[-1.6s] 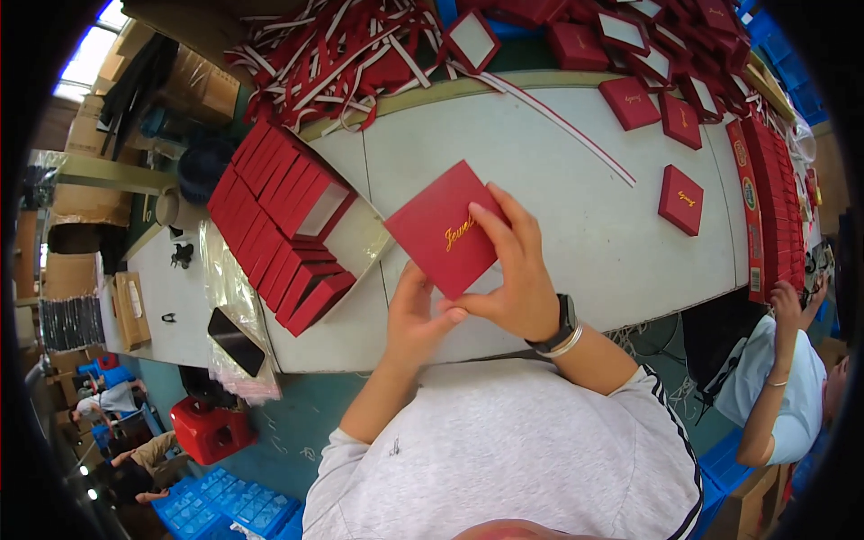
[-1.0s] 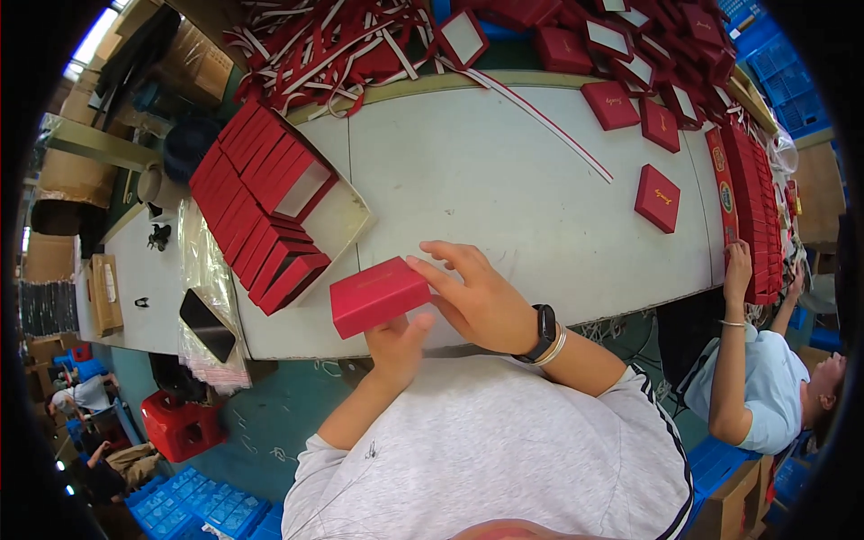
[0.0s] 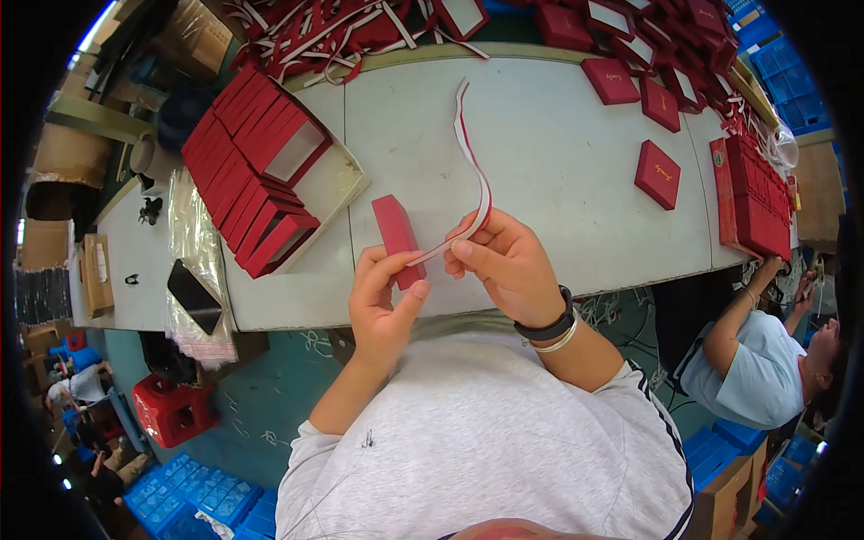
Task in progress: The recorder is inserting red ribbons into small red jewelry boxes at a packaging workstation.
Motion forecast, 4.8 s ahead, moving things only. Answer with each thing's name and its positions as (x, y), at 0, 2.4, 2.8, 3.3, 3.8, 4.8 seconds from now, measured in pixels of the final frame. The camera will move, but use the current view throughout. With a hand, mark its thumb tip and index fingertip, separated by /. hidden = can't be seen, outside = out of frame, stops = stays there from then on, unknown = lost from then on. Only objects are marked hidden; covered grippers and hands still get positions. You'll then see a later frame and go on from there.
red jewelry box lid: (398, 239) (262, 241) (276, 252) (334, 251) (411, 242) (402, 264)
red ribbon strip: (479, 180) (378, 316) (378, 323) (414, 337) (443, 308) (434, 304)
left hand: (421, 278)/(420, 261) (261, 317)/(265, 294) (295, 367)/(293, 352) (349, 318)/(315, 265) (421, 273)/(381, 234) (390, 280)/(396, 269)
right hand: (466, 239)/(459, 229) (620, 411)/(621, 408) (476, 334)/(460, 313) (439, 351)/(445, 343) (448, 280)/(452, 291) (446, 299)/(461, 303)

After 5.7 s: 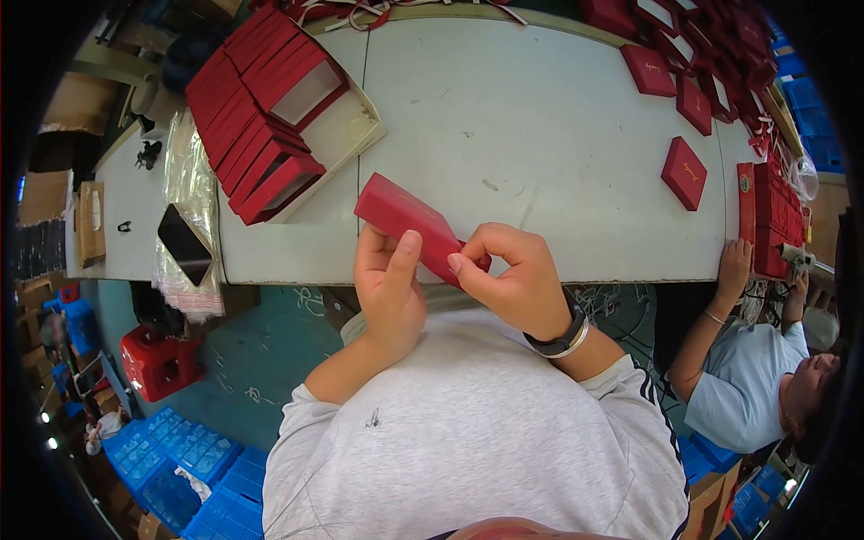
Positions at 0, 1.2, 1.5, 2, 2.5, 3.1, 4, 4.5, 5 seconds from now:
red jewelry box lid: (408, 224) (226, 223) (235, 217) (209, 237) (238, 214) (340, 210) (385, 254) (345, 265) (428, 342)
red ribbon strip: (443, 263) (363, 260) (368, 244) (392, 244) (403, 213) (442, 198) (451, 223) (406, 238) (462, 261)
left hand: (401, 235)/(402, 211) (193, 293)/(183, 249) (194, 274)/(197, 234) (220, 281)/(195, 259) (216, 269)/(209, 240) (260, 239)/(276, 204) (300, 260)/(339, 238) (283, 270)/(314, 237) (362, 253)/(402, 236)

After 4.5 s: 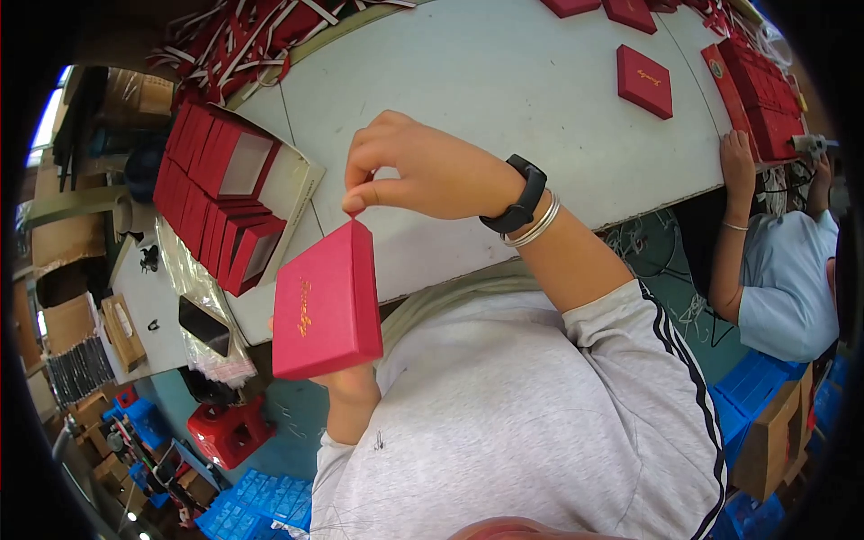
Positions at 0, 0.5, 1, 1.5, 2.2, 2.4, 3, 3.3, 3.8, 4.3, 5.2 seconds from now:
red jewelry box lid: (325, 302) (397, 357) (340, 226) (330, 237) (306, 302) (252, 297) (266, 273) (293, 259) (309, 262) (312, 266) (330, 244)
red ribbon strip: (362, 263) (407, 271) (402, 232) (384, 260) (380, 287) (356, 282) (367, 258) (368, 236) (364, 229) (366, 240) (398, 253)
left hand: (276, 324)/(287, 289) (325, 292)/(359, 262) (299, 301)/(330, 246) (366, 290)/(347, 242) (297, 347)/(316, 300) (273, 364)/(274, 313) (268, 339)/(270, 293) (273, 324)/(278, 276) (278, 321)/(286, 278) (278, 333)/(290, 282) (315, 328)/(328, 253)
right hand: (355, 209)/(367, 203) (466, 326)/(457, 306) (399, 238)/(409, 229) (383, 267)/(393, 251) (411, 294)/(367, 272) (417, 276)/(386, 233) (434, 196)/(438, 186) (409, 163)/(412, 157) (391, 160)/(390, 167) (388, 172)/(389, 174) (396, 240)/(383, 225)

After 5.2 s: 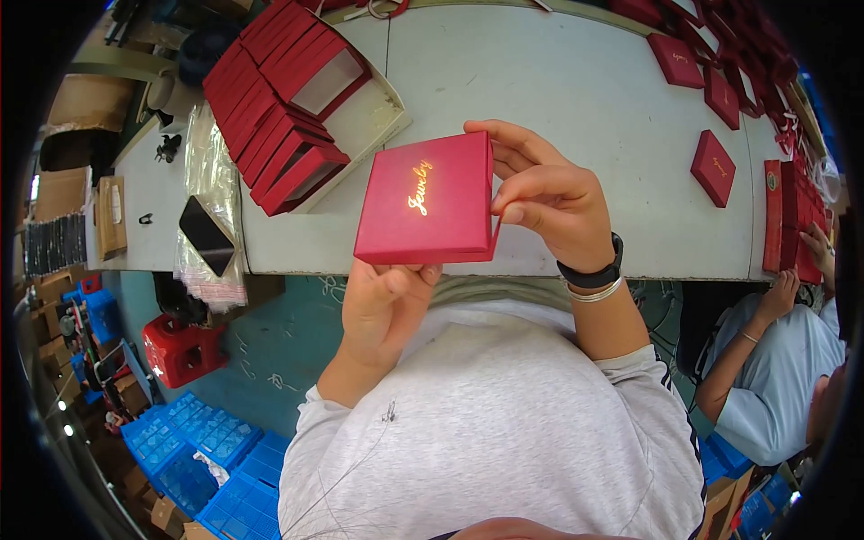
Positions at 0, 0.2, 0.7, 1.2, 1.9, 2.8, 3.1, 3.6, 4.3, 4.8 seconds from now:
red jewelry box lid: (425, 198) (410, 198) (416, 201) (427, 201) (433, 200) (345, 68) (320, 81) stops
red ribbon strip: (495, 235) (457, 243) (452, 247) (442, 239) (454, 234) hidden hidden hidden hidden hidden
left hand: (378, 282)/(406, 207) (384, 252)/(408, 192) (377, 265)/(408, 205) (361, 255)/(405, 215) (356, 257)/(410, 210) (291, 153)/(256, 113) (294, 144)/(267, 108) (288, 157)/(262, 122) (295, 170)/(270, 110) (316, 169)/(320, 137)
right hand: (500, 222)/(492, 202) (469, 241)/(468, 219) (452, 266)/(469, 231) (436, 285)/(515, 144) (443, 244)/(472, 151) (414, 54)/(395, 33) (377, 60)/(359, 45) (377, 62)/(356, 39) (373, 68)/(345, 37) (367, 86)/(364, 39)

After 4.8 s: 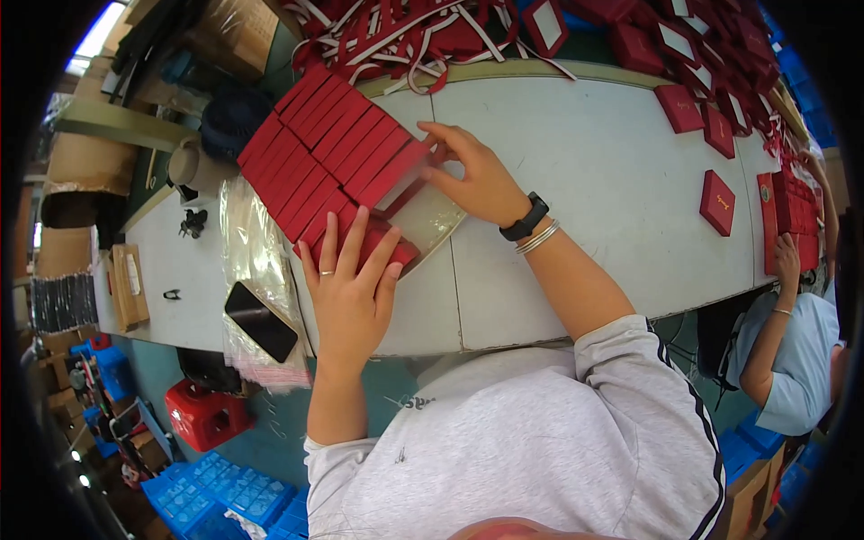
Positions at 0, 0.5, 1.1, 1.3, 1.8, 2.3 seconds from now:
red jewelry box lid: (679, 108) (679, 108) (634, 133) (602, 217) (530, 240) (526, 249)
left hand: (397, 265)/(396, 232) (391, 278)/(389, 260) (496, 272)/(479, 231) (537, 213)/(558, 198) (525, 259)/(500, 224) (514, 267)/(524, 261)
right hand: (430, 175)/(422, 125) (622, 121)/(643, 99) (623, 174)/(661, 116) (613, 260)/(629, 177) (543, 98)/(541, 84) (479, 78)/(481, 79)

